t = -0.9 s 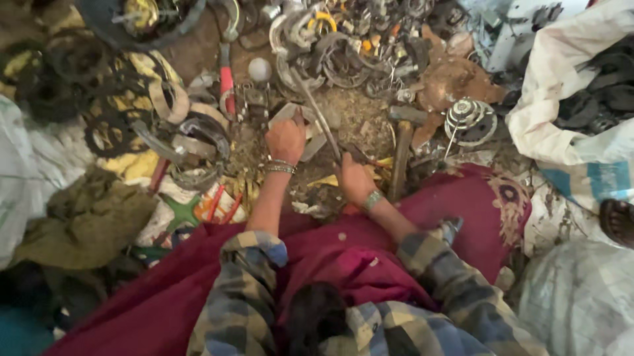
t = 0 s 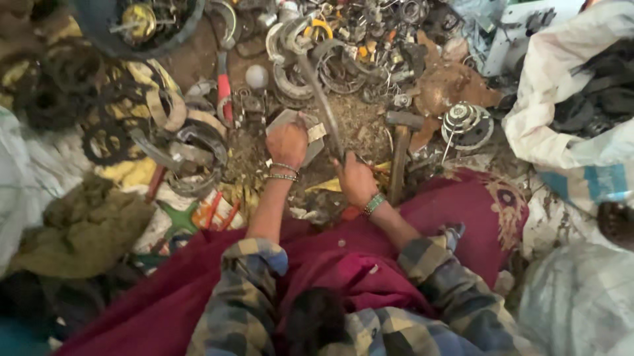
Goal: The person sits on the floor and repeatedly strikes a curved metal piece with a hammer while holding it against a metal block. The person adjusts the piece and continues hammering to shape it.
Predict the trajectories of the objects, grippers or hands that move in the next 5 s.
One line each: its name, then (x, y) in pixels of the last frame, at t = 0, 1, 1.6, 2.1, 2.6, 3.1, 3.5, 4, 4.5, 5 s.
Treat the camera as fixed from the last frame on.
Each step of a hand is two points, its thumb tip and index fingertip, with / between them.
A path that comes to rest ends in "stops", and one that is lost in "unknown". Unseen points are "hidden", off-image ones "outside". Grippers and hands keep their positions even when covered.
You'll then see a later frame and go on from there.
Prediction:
long curved metal blade: (324, 107) (362, 92) (323, 120) (314, 102) (337, 98) (326, 89) (332, 86) (353, 84) (375, 80) (346, 91)
right hand: (338, 162)/(351, 155) (344, 158)/(356, 150) (336, 149)/(347, 144) (334, 152)/(343, 143) (341, 151)/(356, 140) (336, 152)/(350, 144) (338, 153)/(355, 143) (342, 152)/(354, 144) (348, 151)/(358, 143) (348, 152)/(358, 151)

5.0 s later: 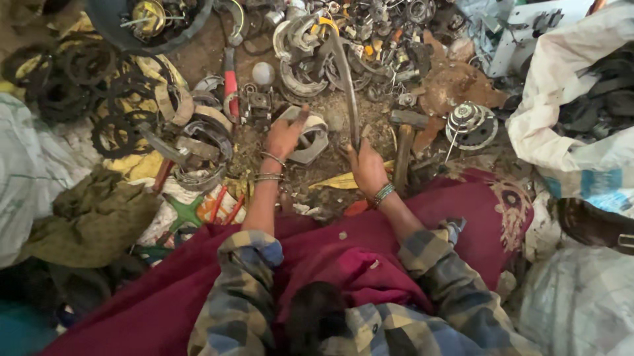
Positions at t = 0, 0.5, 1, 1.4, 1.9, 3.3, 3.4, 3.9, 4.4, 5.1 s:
long curved metal blade: (349, 91) (337, 100) (334, 111) (329, 109) (322, 99) (334, 104) (350, 93) (378, 87) (392, 104) (339, 99)
curved metal brake shoe: (311, 123) (309, 111) (297, 115) (301, 118) (303, 127) (306, 130) stops
left hand: (304, 110)/(297, 135) (296, 103)/(300, 99) (300, 121)/(286, 112) (296, 128)/(281, 117) (297, 139)/(293, 133) (292, 127)/(296, 134) (292, 128)/(296, 137) (292, 133)/(294, 135) (295, 135)/(296, 131) (295, 131)/(295, 127)
right hand: (350, 151)/(360, 150) (344, 156)/(354, 156) (341, 158)/(351, 161) (340, 161)/(350, 160) (339, 158)/(350, 152) (340, 160)/(353, 159) (349, 161)/(358, 157) (355, 158)/(362, 155) (354, 163)/(362, 160) (346, 157)/(358, 149)

